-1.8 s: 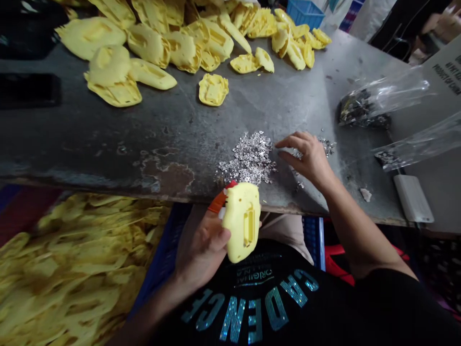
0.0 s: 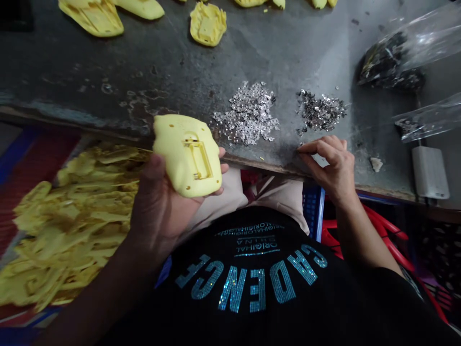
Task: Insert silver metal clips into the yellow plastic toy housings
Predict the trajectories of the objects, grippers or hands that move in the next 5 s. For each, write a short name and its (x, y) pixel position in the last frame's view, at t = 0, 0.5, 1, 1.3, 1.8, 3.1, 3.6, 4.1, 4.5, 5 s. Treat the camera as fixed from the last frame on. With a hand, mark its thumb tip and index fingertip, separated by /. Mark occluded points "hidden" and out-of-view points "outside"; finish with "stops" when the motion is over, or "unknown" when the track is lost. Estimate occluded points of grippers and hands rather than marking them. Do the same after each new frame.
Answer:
yellow plastic toy housing: (189, 156) (204, 164) (211, 161) (221, 165) (226, 169) (236, 176) (250, 192) (256, 201) (255, 204) (257, 200)
small silver metal clip: hidden hidden hidden hidden hidden (278, 156) (267, 184) (274, 188) (271, 190) (265, 187)
left hand: (163, 143)/(204, 133) (181, 156)/(213, 143) (190, 150)/(223, 149) (203, 154)/(232, 150) (208, 158)/(235, 150) (212, 162)/(249, 160) (226, 178)/(259, 171) (238, 185)/(267, 176) (247, 192)/(272, 182) (246, 185)/(272, 182)
right hand: (302, 152)/(298, 155) (294, 103)/(287, 105) (281, 102)/(278, 105) (286, 139)/(288, 146) (293, 137)/(288, 141) (278, 157)/(277, 156) (269, 188)/(270, 184) (279, 196)/(279, 192) (277, 196)/(267, 197) (277, 197)/(259, 199)

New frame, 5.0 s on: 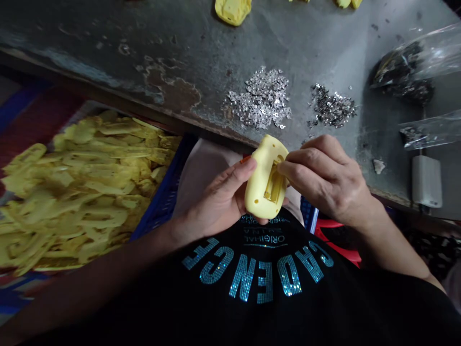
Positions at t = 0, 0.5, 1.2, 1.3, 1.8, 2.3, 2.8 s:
yellow plastic toy housing: (266, 178) (267, 175) (269, 181) (271, 182) (274, 182) (271, 184) (264, 182)
small silver metal clip: (277, 164) (292, 162) (288, 172) (290, 173) (286, 172) (282, 171) (278, 170)
left hand: (259, 160)/(280, 164) (258, 156)/(278, 160) (259, 165)/(273, 164) (261, 165)/(279, 165) (271, 180)/(274, 165) (265, 175)/(276, 165) (254, 163)/(277, 164)
right hand: (286, 176)/(270, 175) (295, 169)/(291, 167) (296, 175)/(296, 179) (300, 174)/(301, 178) (294, 175)/(295, 177) (279, 177)/(290, 176) (295, 178)/(284, 173)

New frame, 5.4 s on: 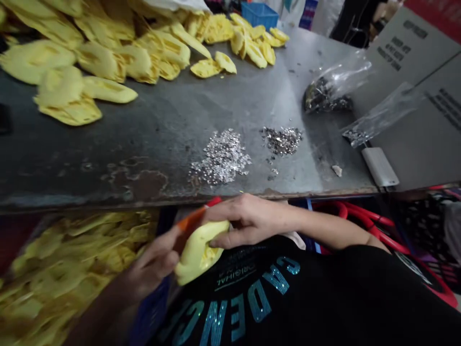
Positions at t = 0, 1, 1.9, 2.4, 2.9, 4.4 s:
yellow plastic toy housing: (202, 251) (243, 220) (248, 237) (250, 246) (250, 249) (175, 239)
small silver metal clip: hidden (280, 166) (259, 209) (261, 213) (264, 213) hidden
left hand: (190, 242)/(215, 216) (220, 203)/(245, 203) unknown
right hand: (204, 249)/(200, 241) (282, 172)/(278, 168) (268, 216)/(260, 218) (270, 220)/(260, 222) (273, 221)/(260, 217) (233, 204)/(231, 198)

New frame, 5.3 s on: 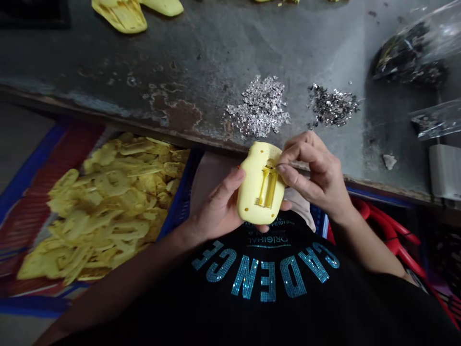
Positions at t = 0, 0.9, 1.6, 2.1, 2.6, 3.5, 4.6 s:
yellow plastic toy housing: (261, 184) (271, 190) (271, 187) (269, 174) (235, 155) (234, 156) (277, 200)
small silver metal clip: (274, 165) (276, 177) hidden hidden hidden hidden hidden
left hand: (246, 165)/(277, 163) (262, 177)/(279, 170) (262, 190)/(272, 178) (262, 179)/(265, 159) (222, 147)/(240, 137) (218, 143)/(239, 129) (269, 182)/(292, 185)
right hand: (278, 166)/(280, 172) (277, 182)/(278, 180) (281, 180)/(282, 156) (272, 170)/(271, 141) (292, 91)/(285, 93) (289, 98)/(286, 101) (301, 191)/(298, 188)

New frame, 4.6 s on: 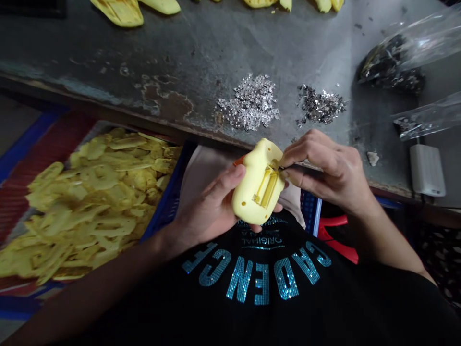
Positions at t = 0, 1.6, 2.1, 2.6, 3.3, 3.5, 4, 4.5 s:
yellow plastic toy housing: (259, 182) (251, 165) (128, 142) hidden hidden hidden hidden hidden
yellow plastic toy housing: outside outside outside outside (225, 197) (222, 190) (226, 187) (231, 185)
yellow plastic toy housing: (160, 5) (160, 5) (160, 5) (158, 0) outside outside outside hidden
left hand: (249, 161)/(275, 170) (242, 184)/(248, 157) (92, 146)/(129, 139) unknown
right hand: (282, 175)/(280, 172) (259, 160)/(253, 123) (196, 90)/(187, 71) (180, 26)/(183, 15) (288, 173)/(281, 159) (307, 142)/(303, 142) (313, 150)/(306, 149) (306, 153)/(307, 153)

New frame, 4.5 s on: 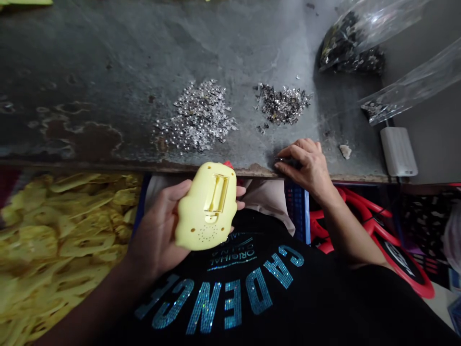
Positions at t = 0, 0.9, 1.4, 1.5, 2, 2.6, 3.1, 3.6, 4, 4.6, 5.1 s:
yellow plastic toy housing: (207, 206) (235, 212) (237, 213) (237, 213) (238, 212) (241, 211) (243, 210) (243, 210) (242, 209) (237, 209) (230, 204)
small silver metal clip: (277, 161) (234, 186) (235, 183) (237, 183) (238, 187) (232, 191) (234, 198) (234, 199) hidden hidden hidden
left hand: (195, 179)/(226, 176) (203, 187)/(241, 179) (198, 192)/(244, 180) (200, 194)/(245, 181) (200, 194)/(247, 185) (203, 195)/(248, 188) (207, 198)/(246, 184) (206, 198)/(252, 184) (204, 200)/(246, 185) (199, 229)/(224, 192) (162, 216)/(200, 190)
right hand: (276, 160)/(278, 160) (242, 190)/(236, 194) (240, 190)/(240, 190) (242, 188)/(243, 190) (243, 197)/(238, 194) (241, 201)/(233, 196) (244, 208)/(231, 207) (246, 206)/(229, 204) (245, 203)/(222, 201) (236, 208)/(234, 192) (230, 199)/(231, 178)

